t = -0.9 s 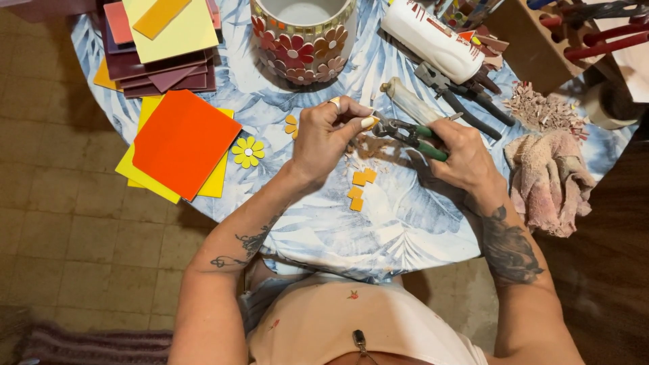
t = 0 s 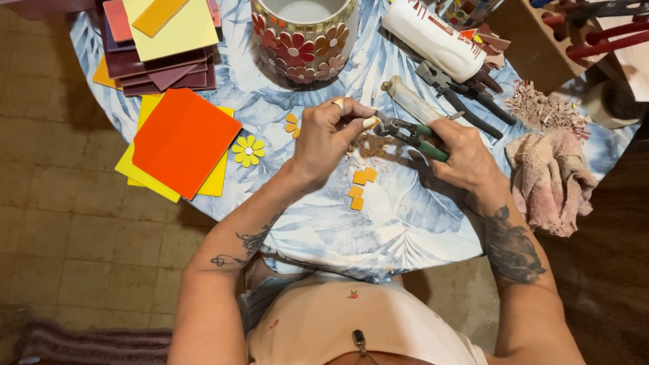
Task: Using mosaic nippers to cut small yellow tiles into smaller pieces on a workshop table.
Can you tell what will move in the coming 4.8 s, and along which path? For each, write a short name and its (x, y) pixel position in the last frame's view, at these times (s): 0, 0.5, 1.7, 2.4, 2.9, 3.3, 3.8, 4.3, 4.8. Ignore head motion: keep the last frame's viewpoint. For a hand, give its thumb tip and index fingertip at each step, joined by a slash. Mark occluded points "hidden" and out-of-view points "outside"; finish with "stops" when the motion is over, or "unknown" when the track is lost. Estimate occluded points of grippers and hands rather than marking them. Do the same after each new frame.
small orange-yellow tile piece: (375, 122) (374, 119) (374, 122) (374, 123) (371, 122) (372, 123) (371, 124) (370, 128) (367, 134)
left hand: (368, 122)/(374, 113) (367, 120)/(372, 111) (364, 120)/(374, 114) (364, 120)/(377, 112) (362, 120)/(370, 118) (362, 121)/(370, 119) (362, 120)/(372, 119) (358, 120)/(374, 121) (354, 125)/(370, 127)

